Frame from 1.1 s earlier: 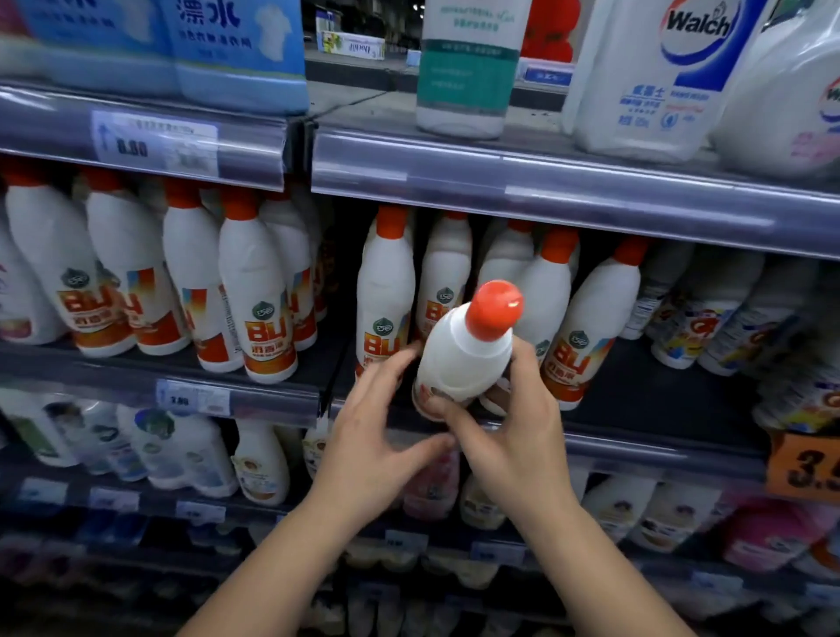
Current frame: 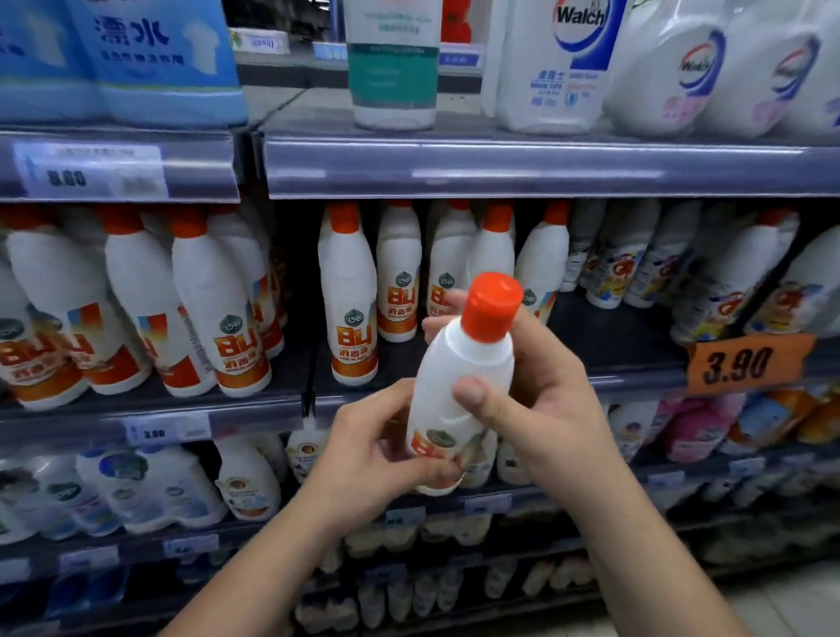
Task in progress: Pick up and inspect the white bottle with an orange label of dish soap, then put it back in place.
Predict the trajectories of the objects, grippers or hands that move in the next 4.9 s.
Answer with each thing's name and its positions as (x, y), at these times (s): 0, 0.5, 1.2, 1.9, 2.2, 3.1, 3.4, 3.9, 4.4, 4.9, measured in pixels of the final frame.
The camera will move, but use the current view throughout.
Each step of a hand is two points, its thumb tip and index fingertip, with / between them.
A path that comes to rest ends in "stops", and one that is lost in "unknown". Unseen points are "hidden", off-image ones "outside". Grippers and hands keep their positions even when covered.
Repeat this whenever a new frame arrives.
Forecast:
white bottle with orange label and cap: (459, 387) (381, 390) (435, 354) (427, 292) (425, 291) (424, 277) stops
white bottle with orange label and cap: (348, 296) (348, 296) (348, 296) (348, 296) (348, 296) (348, 296) (348, 296) (386, 340) (444, 416) (439, 389)
left hand: (464, 460)/(452, 391) (376, 402)/(394, 401) (445, 393)/(438, 376) (419, 346)/(406, 305) (416, 337)/(405, 296) (367, 357)/(325, 318) (360, 340)/(342, 308) (392, 415)/(365, 346) (451, 476)/(441, 411) (450, 478)/(419, 422)
right hand: (449, 377)/(452, 307) (412, 320)/(412, 328) (429, 357)/(434, 332) (421, 326)/(435, 306) (426, 336)/(435, 333) (384, 342)/(392, 337) (361, 341)/(372, 339) (383, 348)/(391, 302) (463, 352)/(440, 329) (510, 328)/(458, 318)

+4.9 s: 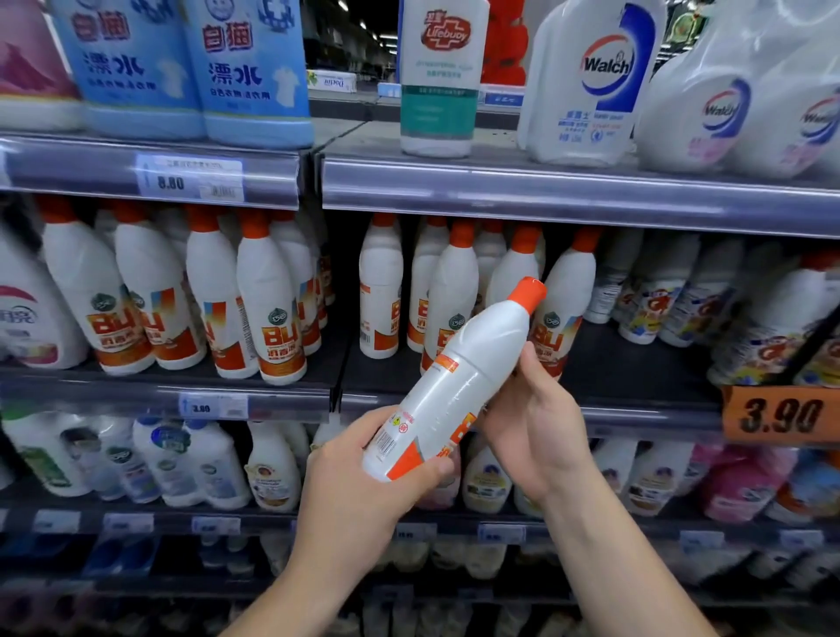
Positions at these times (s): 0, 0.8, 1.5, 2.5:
white bottle with orange label and cap: (450, 387) (365, 367) (363, 304) (375, 305)
left hand: (450, 467)/(429, 415) (383, 446)/(373, 383) (377, 347)/(368, 328) (378, 374)/(363, 333)
right hand: (523, 339)/(476, 327) (329, 390)/(347, 310) (362, 293)/(386, 263) (382, 342)/(397, 335)

